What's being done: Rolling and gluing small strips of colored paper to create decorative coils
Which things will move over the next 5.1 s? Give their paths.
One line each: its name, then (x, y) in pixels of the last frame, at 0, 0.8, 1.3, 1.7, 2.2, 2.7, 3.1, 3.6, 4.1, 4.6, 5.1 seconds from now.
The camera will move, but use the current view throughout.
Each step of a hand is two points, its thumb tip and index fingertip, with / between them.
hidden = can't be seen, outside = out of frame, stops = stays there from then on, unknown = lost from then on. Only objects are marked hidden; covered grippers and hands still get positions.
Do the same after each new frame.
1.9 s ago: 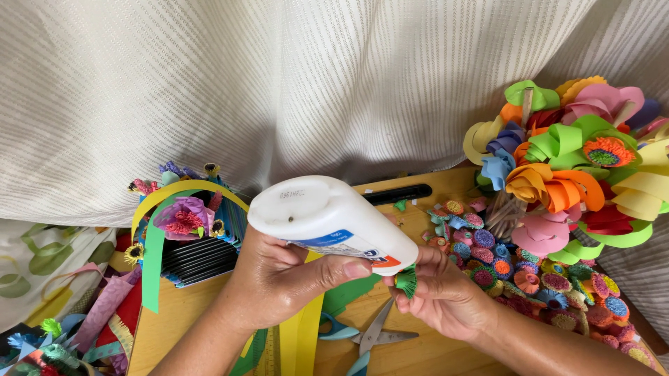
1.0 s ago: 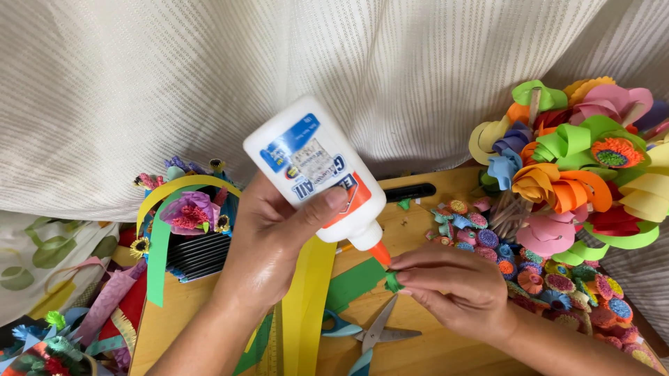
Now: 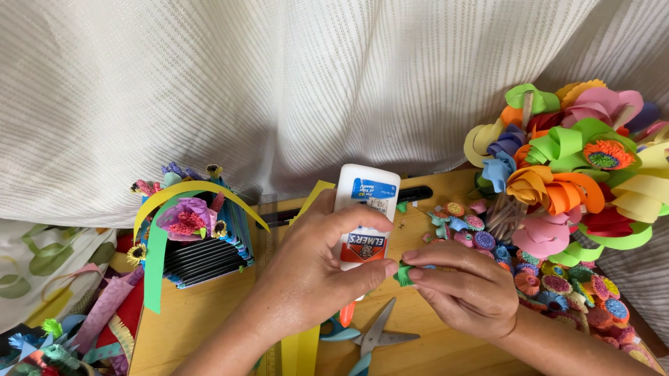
white glue bottle with orange tip: (365, 221) (367, 224) (369, 225) (371, 225) (337, 198) (335, 190) (338, 193) (342, 195) (347, 199) (389, 204) (441, 161)
green and yellow fringed paper coil: (403, 275) (407, 275) (402, 276) (404, 273) (398, 270) (392, 272) (390, 271) (389, 269) (389, 266) (353, 311) (354, 316)
left hand: (393, 265)/(393, 233) (394, 271)/(395, 234) (395, 274)/(396, 236) (405, 281)/(397, 234) (357, 223)/(308, 130) (369, 231)/(335, 185) (372, 234)/(334, 174) (378, 236)/(340, 180) (380, 241)/(343, 172) (381, 194)/(404, 189) (439, 166)/(447, 166)
right hand: (417, 281)/(416, 276) (414, 281)/(418, 278) (411, 281)/(409, 278) (417, 279)/(420, 279) (411, 276)/(412, 271) (399, 281)/(399, 271) (400, 279)/(397, 270) (397, 277)/(399, 267) (399, 274)/(396, 266) (371, 317)/(362, 312) (368, 324)/(357, 314)

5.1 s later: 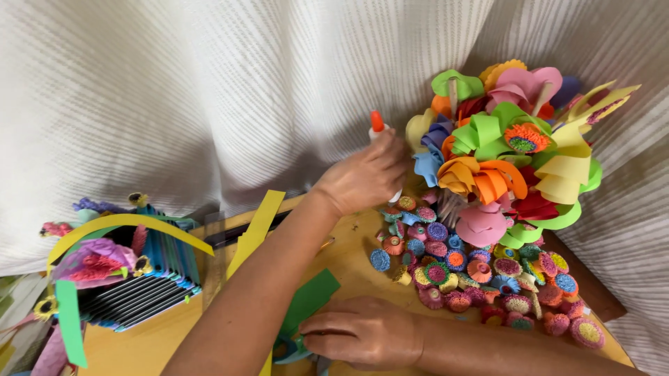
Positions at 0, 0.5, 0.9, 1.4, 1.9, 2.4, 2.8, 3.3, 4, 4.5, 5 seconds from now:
white glue bottle with orange tip: (386, 157) (402, 152) (401, 159) stops
green and yellow fringed paper coil: (300, 341) (299, 341) (296, 338) (330, 273) (336, 274) (326, 284) (323, 282) (330, 279) (325, 274) stops
left hand: (384, 162)/(393, 162) (407, 173)/(428, 164) (391, 179)/(396, 180) (280, 254)/(287, 242) (330, 290)/(322, 258) (314, 291)/(318, 267) (315, 289)/(313, 265) (321, 290)/(316, 266) (315, 284)/(317, 274) (315, 281)/(310, 281) (323, 283)/(311, 287)
right hand: (316, 347)/(304, 338) (314, 348)/(308, 341) (315, 345)/(306, 340) (334, 287)/(340, 267) (344, 286)/(348, 269) (338, 292)/(335, 275) (334, 296)/(329, 273) (333, 290)/(328, 269) (336, 285)/(325, 266) (335, 293)/(320, 265) (325, 310)/(320, 266)

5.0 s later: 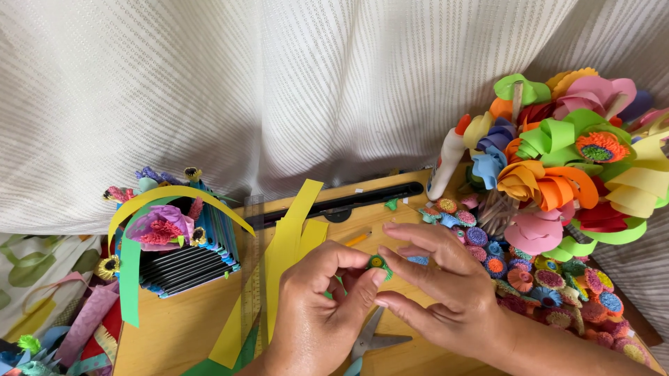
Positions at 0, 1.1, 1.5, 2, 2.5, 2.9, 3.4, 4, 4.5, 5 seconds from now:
left hand: (381, 271)/(368, 274) (381, 271)/(380, 255) (381, 270)/(380, 266) (379, 271)/(378, 267) (375, 265)/(379, 251) (381, 273)/(383, 266) (376, 275)/(382, 271) (385, 278)/(378, 270) (377, 269)/(372, 263) (369, 263)/(368, 258)
right hand: (381, 298)/(381, 254) (390, 278)/(383, 248) (390, 278)/(383, 251) (389, 281)/(385, 253) (386, 289)/(390, 252) (395, 282)/(387, 265) (387, 287)/(378, 270) (385, 277)/(392, 262) (389, 274)/(385, 257) (385, 264)/(378, 252)

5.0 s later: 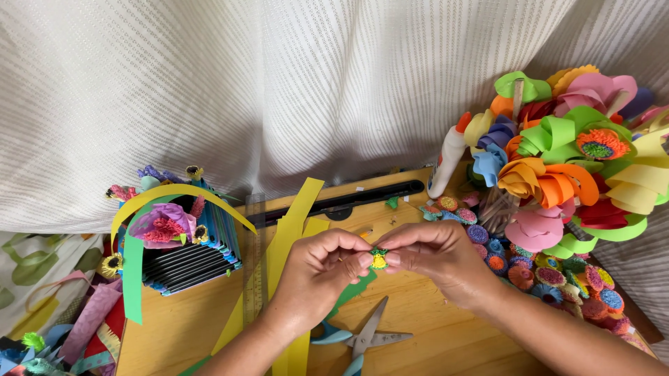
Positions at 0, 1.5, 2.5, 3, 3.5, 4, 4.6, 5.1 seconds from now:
right hand: (387, 260)/(380, 249) (377, 266)/(375, 247) (377, 266)/(375, 246) (375, 269)/(371, 250) (375, 266)/(374, 247) (378, 265)/(378, 245) (373, 265)/(373, 251) (369, 268)/(369, 254)

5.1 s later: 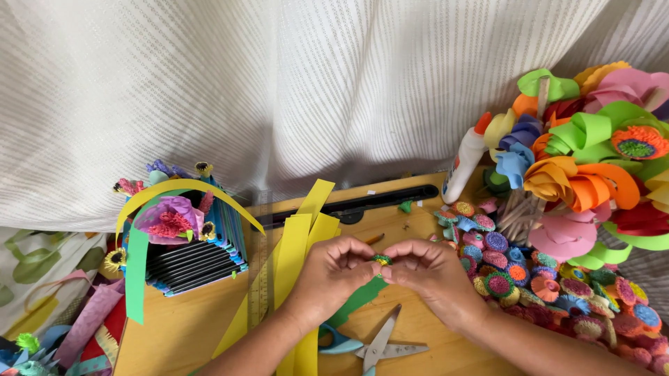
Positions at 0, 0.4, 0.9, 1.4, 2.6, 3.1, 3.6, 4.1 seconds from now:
right hand: (382, 273)/(383, 259) (383, 271)/(384, 260) (388, 259)/(382, 261) (382, 274)/(382, 260) (384, 274)/(386, 258) (384, 271)/(385, 257) (388, 267)/(384, 256) (383, 273)/(386, 256)

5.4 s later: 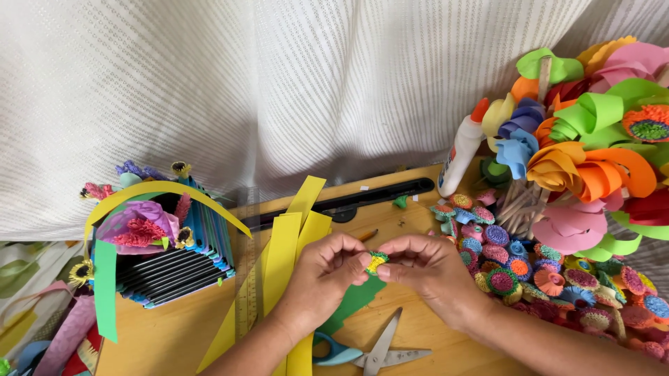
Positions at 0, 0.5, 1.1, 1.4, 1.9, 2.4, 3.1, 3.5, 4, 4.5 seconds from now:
left hand: (370, 258)/(367, 260) (377, 271)/(370, 264) (373, 265)/(366, 252) (376, 269)/(366, 257) (376, 270)/(364, 256) (375, 265)/(368, 253) (373, 261)/(370, 262) (377, 267)/(370, 254) stops
right hand: (379, 273)/(379, 254) (384, 261)/(380, 253) (383, 263)/(380, 251) (382, 274)/(380, 253) (383, 272)/(387, 258) (381, 267)/(381, 251) (381, 269)/(378, 259) (387, 259)/(380, 245) (381, 268)/(376, 252) (382, 267)/(384, 251)

